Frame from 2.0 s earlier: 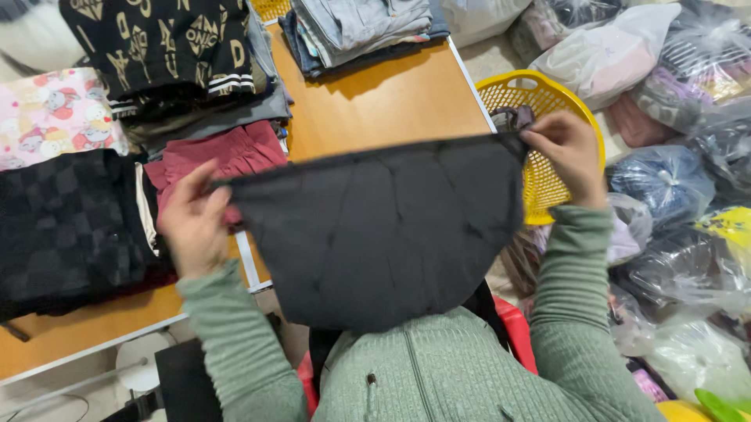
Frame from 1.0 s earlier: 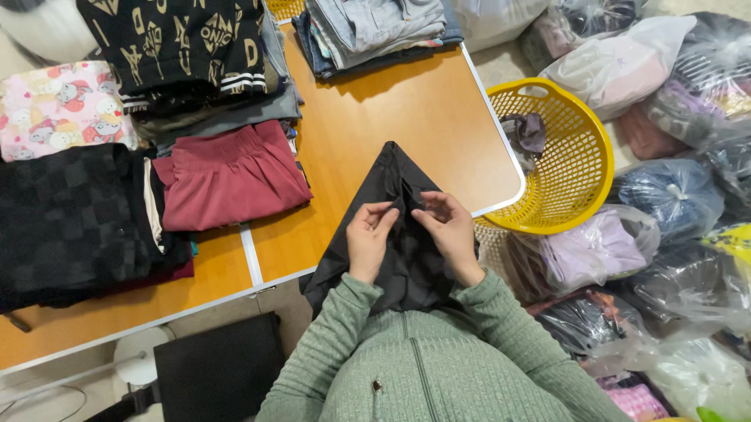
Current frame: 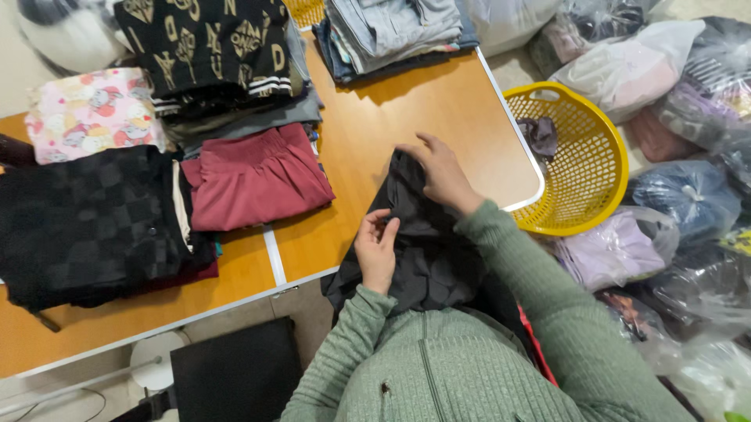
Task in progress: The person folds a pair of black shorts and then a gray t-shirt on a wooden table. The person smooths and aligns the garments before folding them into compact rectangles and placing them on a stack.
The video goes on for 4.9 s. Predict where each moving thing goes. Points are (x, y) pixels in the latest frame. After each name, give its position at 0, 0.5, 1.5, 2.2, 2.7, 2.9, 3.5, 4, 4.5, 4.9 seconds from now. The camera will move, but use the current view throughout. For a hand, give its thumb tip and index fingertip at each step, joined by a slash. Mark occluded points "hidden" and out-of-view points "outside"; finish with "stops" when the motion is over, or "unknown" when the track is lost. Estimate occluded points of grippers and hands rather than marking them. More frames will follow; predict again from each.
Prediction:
dark gray t-shirt with white lettering: (413, 240) (390, 240) (402, 182) (420, 181) (418, 169) (415, 173) (418, 174) (415, 174) (407, 177) (409, 174)
left hand: (394, 221)/(387, 214) (332, 216)/(325, 212) (407, 272)/(418, 244) (328, 220)/(306, 220) (324, 215)/(325, 197) (308, 214)/(322, 196) (361, 196)/(344, 187) (346, 193)/(334, 185) (379, 236)/(381, 205) (379, 220)/(375, 202)
right hand: (427, 180)/(398, 153) (428, 172)/(433, 161) (426, 160)/(422, 136) (463, 181)/(483, 153) (429, 170)/(443, 146) (430, 172)/(448, 147) (416, 185)/(428, 158) (414, 183)/(428, 153) (406, 223)/(405, 215) (443, 204)/(442, 194)

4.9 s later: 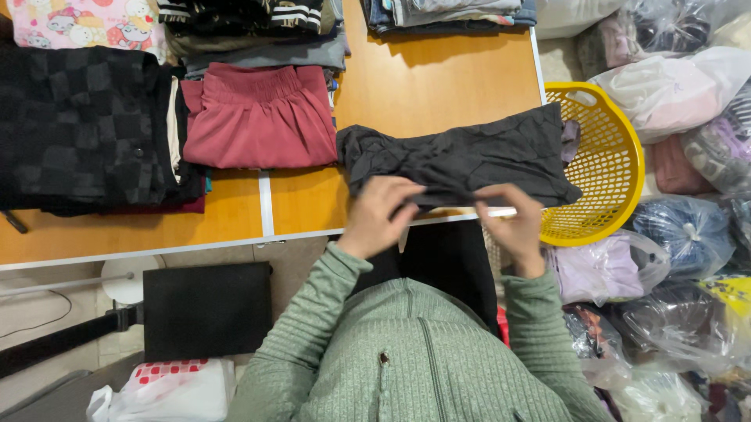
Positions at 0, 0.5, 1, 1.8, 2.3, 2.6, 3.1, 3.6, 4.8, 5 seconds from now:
dark gray t-shirt with white lettering: (455, 164) (459, 168) (459, 175) (441, 145) (442, 146) (427, 158) (429, 158) (432, 150) (447, 163) (449, 160)
left hand: (411, 206)/(414, 187) (383, 192)/(385, 186) (350, 149)/(355, 150) (439, 204)/(417, 177) (393, 192)/(403, 161) (364, 221)/(375, 203) (422, 212)/(431, 193) (358, 190)/(357, 179) (398, 269)/(427, 261) (406, 252)/(435, 237)
right hand: (481, 204)/(483, 193) (561, 184)/(568, 178) (557, 178)/(563, 171) (497, 196)/(509, 192) (504, 198)/(504, 180) (484, 219)/(482, 202) (473, 215)/(468, 186) (506, 172)/(509, 137) (462, 193)/(460, 186) (475, 193)/(469, 184)

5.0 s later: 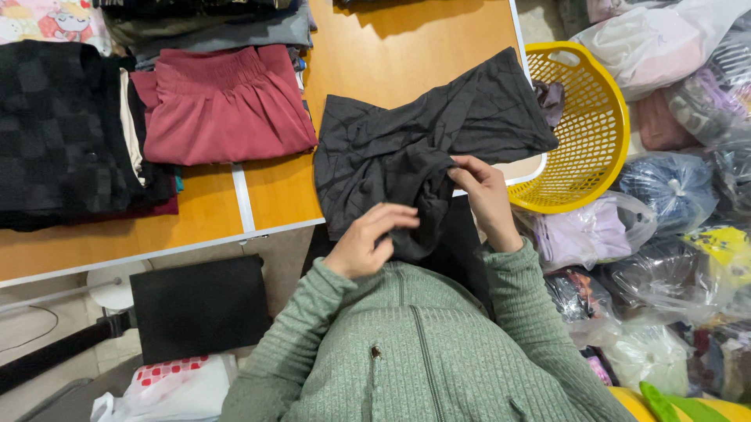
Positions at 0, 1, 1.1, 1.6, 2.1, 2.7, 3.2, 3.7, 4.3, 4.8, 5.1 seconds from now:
dark gray t-shirt with white lettering: (422, 141) (416, 143) (419, 143) (432, 144) (433, 141) (428, 142) (422, 151) (428, 165) (405, 161) (427, 140) (424, 135)
left hand: (384, 240)/(413, 223) (389, 186)/(390, 187) (387, 182)/(389, 183) (390, 193)/(389, 188) (417, 197)/(409, 192) (409, 198)/(398, 197) (384, 192)/(376, 193) (333, 117)/(313, 112) (266, 105)/(263, 112) (369, 142)/(364, 140) (372, 145)/(369, 140)
right hand: (454, 173)/(447, 163) (435, 201)/(440, 169) (421, 219)/(423, 186) (474, 167)/(472, 174) (456, 180)/(454, 172) (424, 208)/(429, 196) (427, 247)/(435, 234) (553, 176)/(572, 163) (499, 204)/(485, 175) (398, 154)/(385, 138) (391, 148)/(378, 127)

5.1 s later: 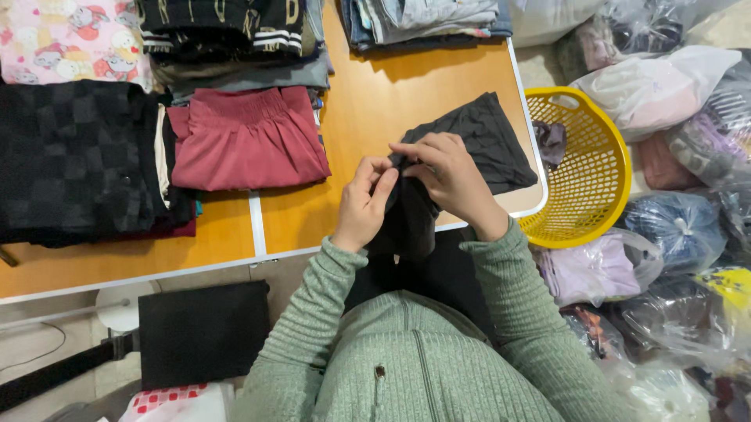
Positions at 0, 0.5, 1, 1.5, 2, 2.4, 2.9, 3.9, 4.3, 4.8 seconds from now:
dark gray t-shirt with white lettering: (440, 164) (435, 170) (450, 159) (377, 163) (406, 171) (431, 184) (429, 191) (447, 139) (442, 140) (441, 138)
left hand: (391, 171)/(388, 167) (368, 207)/(363, 188) (424, 207)/(419, 181) (290, 179)/(274, 167) (322, 197)/(314, 192) (293, 209)/(291, 202) (346, 139)/(355, 110) (352, 201)/(354, 190) (378, 181)/(364, 157) (385, 196)/(391, 188)
right hand: (409, 175)/(398, 155) (466, 124)/(470, 118) (475, 130)/(480, 121) (336, 69)/(334, 30) (471, 143)/(491, 121) (506, 149)/(524, 126) (511, 152)/(505, 120) (531, 206)/(526, 194) (476, 185)/(489, 158) (444, 191)/(454, 162)

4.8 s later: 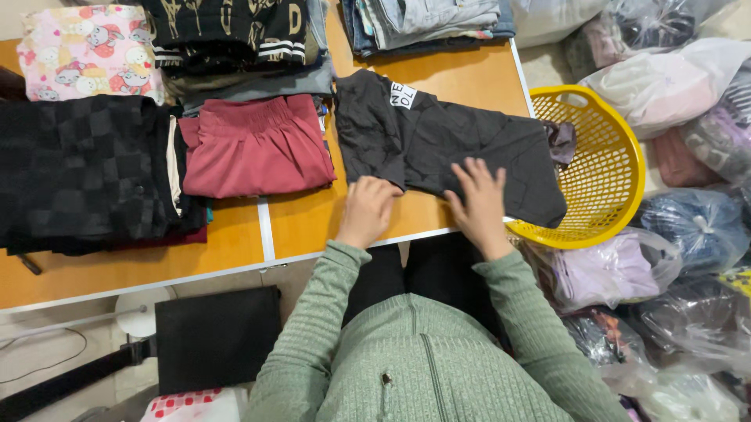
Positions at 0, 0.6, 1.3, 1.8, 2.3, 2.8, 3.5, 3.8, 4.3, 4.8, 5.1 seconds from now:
dark gray t-shirt with white lettering: (444, 143) (448, 149) (444, 151) (447, 152) (437, 148) (437, 153) (436, 146) (440, 159) (438, 159) (438, 163) (441, 166)
left hand: (389, 201)/(395, 193) (383, 193)/(375, 173) (381, 189)/(376, 184) (328, 161)/(326, 155) (361, 213)/(368, 182) (370, 118)/(372, 109) (359, 192)/(356, 187) (343, 211)/(339, 214) (373, 210)/(365, 204) (355, 156)/(344, 143) (350, 146)/(345, 143)
right hand: (448, 195)/(458, 166) (393, 198)/(402, 163) (391, 187)/(397, 162) (397, 174)/(391, 166) (392, 202)/(383, 197) (420, 132)/(411, 118) (426, 195)/(433, 164) (458, 204)/(457, 172) (391, 198)/(399, 189) (434, 228)/(432, 208) (404, 247)/(387, 231)

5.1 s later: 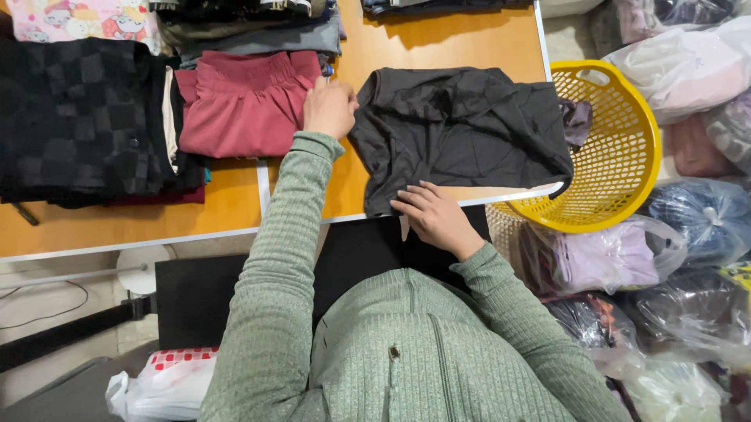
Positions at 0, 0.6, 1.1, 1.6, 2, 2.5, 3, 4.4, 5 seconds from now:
dark gray t-shirt with white lettering: (455, 132) (454, 128) (457, 130) (454, 128) (454, 124) (461, 116) (459, 116) (465, 116) (461, 125)
left hand: (358, 105)/(352, 102) (356, 97)/(350, 89) (358, 99)/(361, 89) (333, 89)/(344, 76) (406, 139)/(391, 106) (420, 159)/(406, 116) (394, 144)/(389, 120) (436, 189)/(424, 138) (419, 95)/(402, 91)
right hand: (410, 217)/(393, 200) (402, 210)/(401, 200) (415, 210)/(413, 202) (359, 224)/(352, 211) (420, 138)/(416, 117) (435, 125)/(434, 98) (401, 167)/(411, 127) (562, 49)/(561, 49) (526, 77)/(522, 65)

